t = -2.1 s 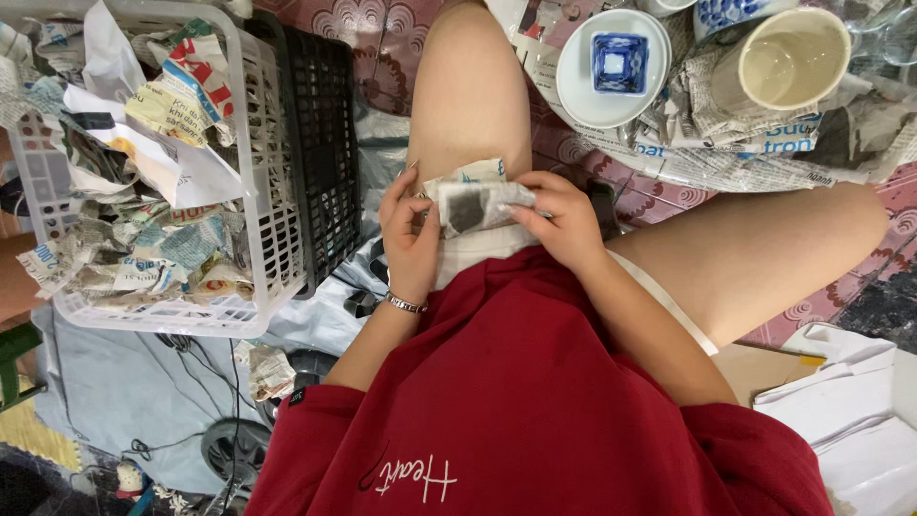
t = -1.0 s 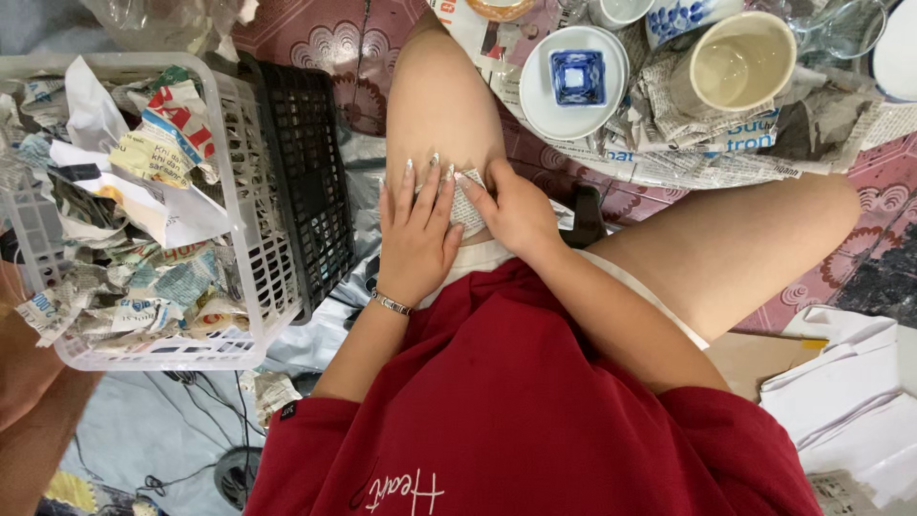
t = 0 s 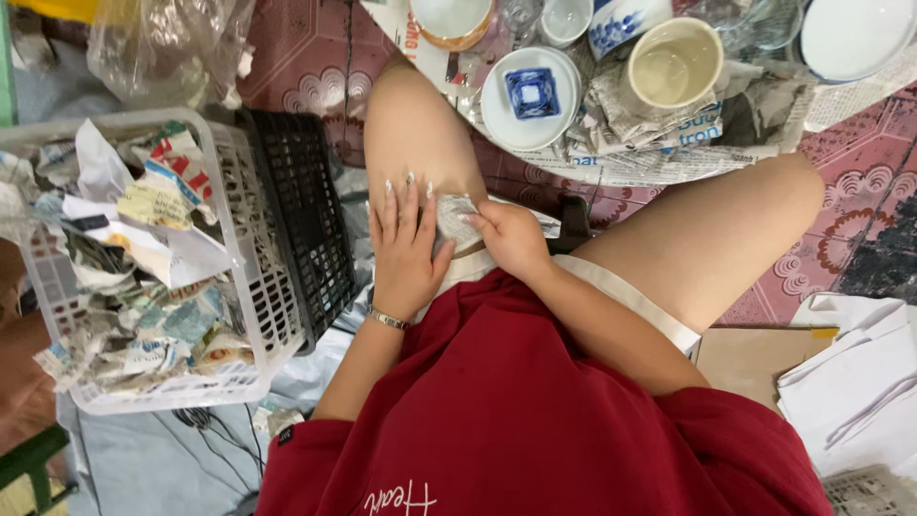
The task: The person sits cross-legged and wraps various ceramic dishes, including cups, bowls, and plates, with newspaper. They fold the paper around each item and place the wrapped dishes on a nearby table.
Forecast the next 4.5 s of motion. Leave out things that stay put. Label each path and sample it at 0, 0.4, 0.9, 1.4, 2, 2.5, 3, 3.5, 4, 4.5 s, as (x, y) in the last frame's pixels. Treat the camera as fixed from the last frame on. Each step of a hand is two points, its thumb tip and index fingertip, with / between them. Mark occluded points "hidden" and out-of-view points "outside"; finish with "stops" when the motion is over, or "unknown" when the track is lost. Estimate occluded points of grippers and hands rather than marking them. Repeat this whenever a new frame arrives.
small folded newspaper piece with dark photo: (451, 222) (726, 146) (732, 132) (719, 138) (713, 124) (703, 129) (679, 185) (660, 175) (714, 158) (651, 187)
left hand: (453, 242)/(431, 193) (460, 230)/(445, 179) (502, 237)/(509, 218) (558, 230)/(581, 207) (651, 161)/(679, 133) (657, 143)/(704, 119) (654, 141)/(713, 119) (649, 143)/(711, 120) (655, 145)/(694, 126) (653, 145)/(712, 124)
right hand: (470, 220)/(484, 225) (704, 196)/(711, 183) (707, 162)/(728, 163) (669, 149)/(658, 159) (678, 149)/(675, 147) (673, 155)/(672, 152) (662, 216)/(649, 223) (665, 168)/(662, 163) (718, 207)/(741, 182) (668, 190)/(641, 174)

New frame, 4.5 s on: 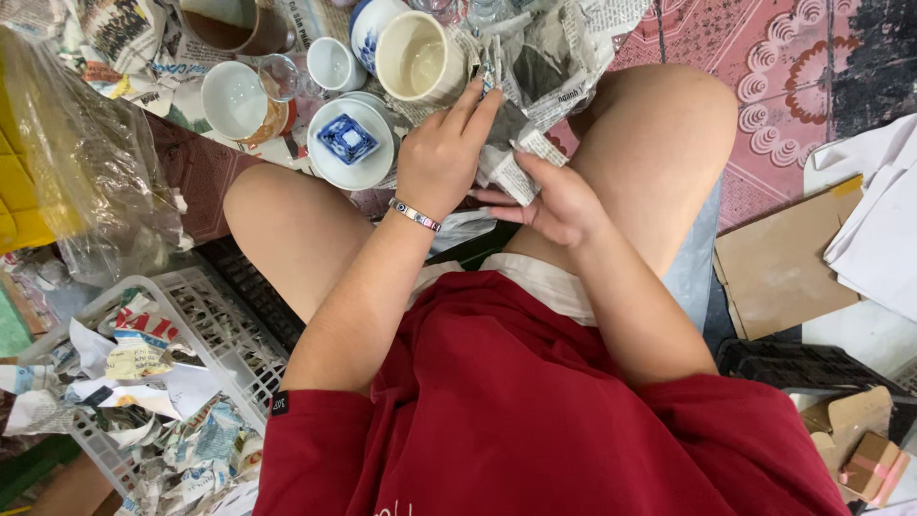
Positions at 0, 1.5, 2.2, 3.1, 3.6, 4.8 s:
small folded newspaper piece with dark photo: (516, 155) (536, 84) (516, 62) (545, 44) (543, 33) (543, 33)
beige ceramic cup: (418, 57) (418, 57) (418, 57) (418, 57) (418, 57) (455, 67)
left hand: (468, 130)/(494, 87) (465, 131)/(492, 81) (467, 130)/(486, 85) (501, 149)/(516, 108) (498, 156)/(504, 115) (458, 241)/(450, 187)
right hand: (527, 150)/(501, 148) (553, 83)/(559, 36) (510, 78)/(508, 40) (554, 66)/(588, 26) (566, 71)/(587, 27) (479, 121)/(468, 95)

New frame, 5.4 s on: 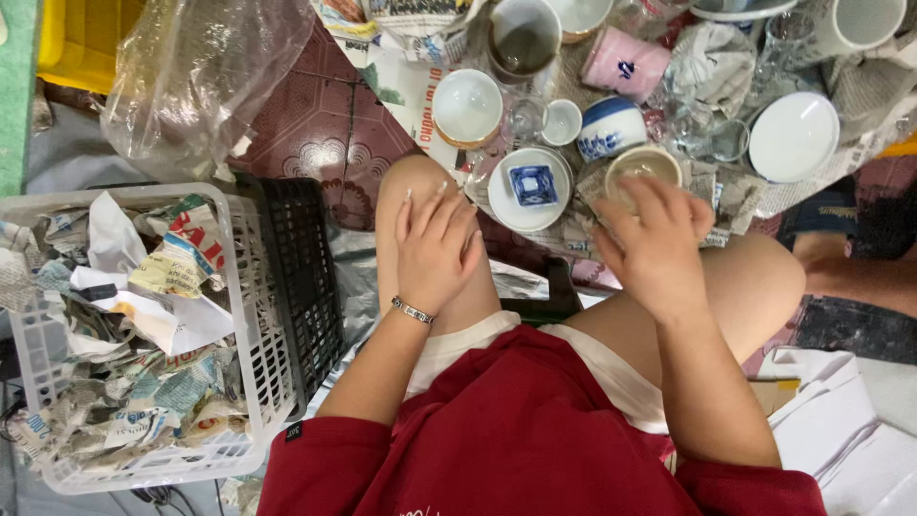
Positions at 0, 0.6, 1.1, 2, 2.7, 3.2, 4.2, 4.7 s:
newspaper sheet with teal and red print: (418, 14) (418, 14) outside (425, 131) (562, 324) (590, 284) (505, 259) (483, 262)
small white ceramic dish: hidden hidden hidden hidden hidden (548, 316) (644, 265) (874, 81)
left hand: (476, 234)/(472, 207) (452, 147)/(428, 100) outside (388, 150)/(421, 122) (528, 324)/(549, 314) (526, 310)/(551, 302) (461, 285)/(474, 296) (439, 291)/(448, 275)
right hand: (596, 234)/(596, 203) (547, 235)/(535, 216) (598, 315)/(592, 291) (615, 293)/(628, 257) (621, 324)/(633, 309) (677, 278)/(695, 274) (685, 265)/(688, 252) (887, 97)/(877, 100)

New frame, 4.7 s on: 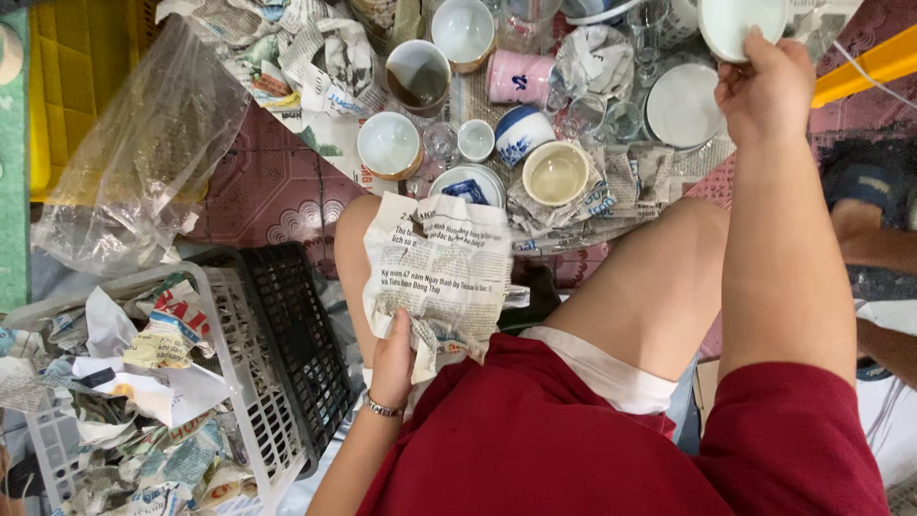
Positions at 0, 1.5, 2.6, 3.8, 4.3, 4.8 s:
newspaper sheet with teal and red print: (437, 275) (380, 300) (392, 322) (389, 319) (386, 311) (386, 301)
left hand: (399, 312)/(410, 296) (342, 379)/(283, 361) (361, 394)/(371, 382) (364, 394)/(365, 394) (326, 349)/(348, 344) (357, 346)/(364, 336)
right hand: (756, 31)/(751, 36) (448, 363)/(412, 358) (462, 335)/(443, 328) (463, 326)/(442, 322) (449, 290)/(447, 301) (444, 274)/(441, 280)

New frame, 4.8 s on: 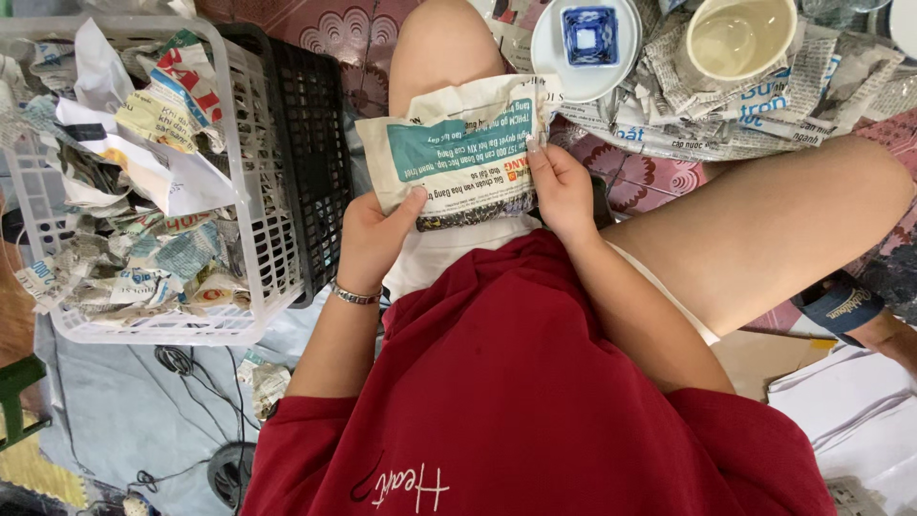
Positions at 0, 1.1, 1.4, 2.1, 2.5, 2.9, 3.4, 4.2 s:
newspaper sheet with teal and red print: (458, 158) (470, 145) (481, 150) (481, 146) (486, 149) (495, 145) (490, 150) (491, 142)
left hand: (417, 195)/(424, 188) (485, 191)/(486, 164) (509, 186)/(515, 110) (487, 151)/(477, 89) (488, 154)/(476, 89) (473, 162)/(456, 100) (427, 188)/(395, 138) (432, 231)/(426, 228)
right hand: (533, 152)/(523, 159) (539, 149)/(539, 164) (550, 148)/(538, 157) (559, 180)/(565, 161) (569, 173)/(572, 162) (585, 162)/(594, 143) (587, 157)/(598, 142) (592, 154)/(603, 131)

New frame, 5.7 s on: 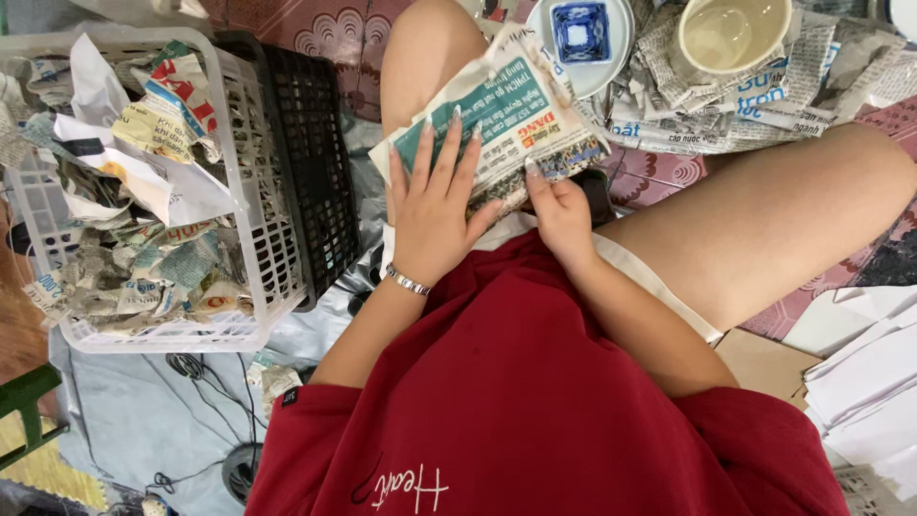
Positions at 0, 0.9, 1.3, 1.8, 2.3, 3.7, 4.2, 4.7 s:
newspaper sheet with teal and red print: (494, 135) (449, 179) (450, 180) (458, 181) (456, 184) (452, 230) (444, 194) (448, 189)
left hand: (501, 203)/(474, 139) (380, 171)/(343, 125) (500, 204)/(486, 133) (495, 232)/(491, 132) (496, 234)/(488, 140) (440, 234)/(450, 219) (428, 210)/(422, 200) (422, 184)/(365, 146)
right hand: (533, 175)/(518, 179) (500, 216)/(466, 213) (499, 231)/(486, 220) (519, 250)/(517, 197) (502, 199)/(495, 202) (502, 227)/(471, 213) (483, 201)/(491, 203) (479, 186)/(501, 188)

